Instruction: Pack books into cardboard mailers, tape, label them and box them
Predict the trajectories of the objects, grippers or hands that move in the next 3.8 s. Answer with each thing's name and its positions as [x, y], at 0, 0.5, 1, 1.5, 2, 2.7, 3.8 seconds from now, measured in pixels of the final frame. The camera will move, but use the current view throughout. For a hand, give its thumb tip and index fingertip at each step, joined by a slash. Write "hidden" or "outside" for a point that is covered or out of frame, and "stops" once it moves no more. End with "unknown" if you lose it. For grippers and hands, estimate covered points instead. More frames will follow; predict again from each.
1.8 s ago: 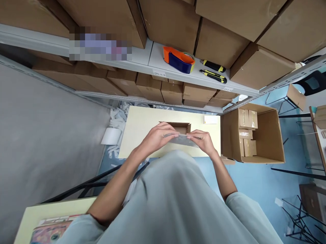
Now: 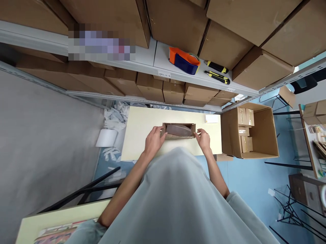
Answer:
orange and blue tape dispenser: [184, 60] [184, 60] [184, 60] [184, 60] [184, 60] [178, 57] [189, 124]
left hand: [165, 133]/[165, 129] [174, 138]/[174, 133] [165, 131]/[165, 122] [165, 131]/[166, 130] [166, 131]/[167, 132] [180, 74]/[184, 70] [181, 133]/[182, 130]
right hand: [195, 132]/[196, 131] [186, 137]/[186, 133] [191, 133]/[193, 122] [191, 131]/[190, 129] [191, 133]/[189, 132] [187, 68]/[186, 59] [183, 131]/[182, 128]

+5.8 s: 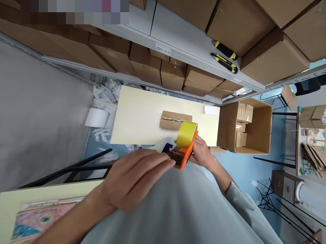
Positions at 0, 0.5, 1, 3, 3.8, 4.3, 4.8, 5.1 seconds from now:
orange and blue tape dispenser: [183, 146] [187, 144] [182, 122] [208, 126] [196, 125] [204, 117] [187, 29] [182, 38]
left hand: [164, 170]/[173, 161] [149, 129]/[148, 131] [147, 118]/[150, 118] unknown
right hand: [180, 152]/[180, 149] [186, 152]/[191, 150] [177, 126]/[185, 126] [205, 129]/[212, 131] [196, 127]/[197, 127] [201, 119]/[204, 121] [191, 45]/[192, 38] [185, 44]/[186, 40]

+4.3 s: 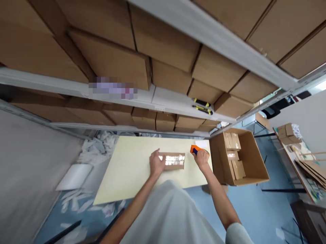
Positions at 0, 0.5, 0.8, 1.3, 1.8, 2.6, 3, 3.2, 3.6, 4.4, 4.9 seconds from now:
orange and blue tape dispenser: [196, 150] [175, 98] [172, 101] stops
left hand: [164, 154]/[162, 148] [173, 116]/[176, 105] [170, 123]/[172, 112] [157, 161]/[151, 156] [168, 159]/[160, 158] [160, 162]/[159, 157] [160, 167]/[159, 163] [158, 176]/[158, 169] [161, 168]/[158, 157] [165, 156]/[164, 152] [189, 148]/[189, 144]
right hand: [194, 153]/[197, 154] [178, 106]/[178, 102] [174, 105]/[175, 102] [186, 151]/[189, 145] [181, 158]/[186, 153] [187, 159]/[184, 158] [188, 163]/[185, 163] [185, 172]/[184, 170] [184, 165]/[187, 159] [188, 155]/[188, 152] [197, 149]/[196, 146]

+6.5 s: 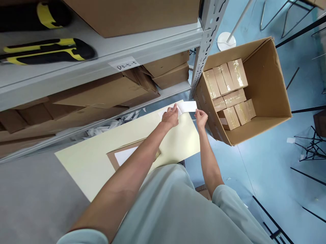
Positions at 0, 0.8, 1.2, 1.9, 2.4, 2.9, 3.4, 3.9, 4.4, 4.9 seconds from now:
white adhesive label: [188, 106] [156, 144] [102, 212] outside outside outside outside outside outside outside
left hand: [178, 121]/[179, 110] [149, 155]/[153, 157] [85, 217]/[95, 208] outside outside outside outside outside unknown
right hand: [197, 109]/[195, 112] [151, 158]/[148, 157] [97, 205]/[105, 193] outside outside outside outside outside outside outside

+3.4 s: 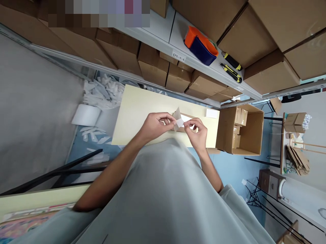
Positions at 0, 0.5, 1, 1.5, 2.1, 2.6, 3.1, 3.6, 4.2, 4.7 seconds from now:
white adhesive label: [179, 120] [161, 119] [172, 123] [192, 122] [202, 121] [201, 122] [188, 131] [188, 123] stops
label backing paper: [176, 117] [121, 103] hidden hidden hidden hidden hidden hidden hidden hidden
left hand: [176, 123]/[174, 123] [104, 96]/[104, 96] unknown
right hand: [185, 123]/[185, 126] [178, 125]/[178, 129] [182, 125]/[182, 128] [200, 122]/[197, 125] [208, 124]/[206, 126] [204, 126]/[204, 128] [192, 134]/[192, 135] [192, 118]/[192, 120] [190, 117]/[189, 119] [190, 117]/[189, 119]

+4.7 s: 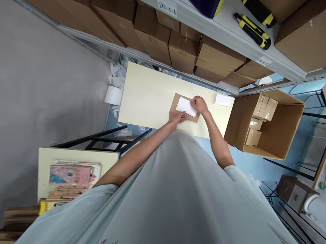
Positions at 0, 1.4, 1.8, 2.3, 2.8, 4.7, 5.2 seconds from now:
small brown cardboard mailer box: [185, 108] [185, 108] [185, 108] [185, 108] [185, 108] [228, 148] [268, 155]
white adhesive label: [186, 106] [188, 110] [188, 110] [188, 110] [188, 110] [225, 151] [263, 158]
left hand: [188, 111]/[185, 114] [185, 114]/[190, 105] [177, 110]/[182, 101] [181, 112]/[186, 104] [177, 109]/[180, 100] [223, 143]/[222, 129] [264, 147]/[260, 139]
right hand: [193, 102]/[191, 104] [187, 115]/[191, 107] [193, 118]/[196, 110] [187, 114]/[190, 105] [189, 114]/[193, 104] unknown

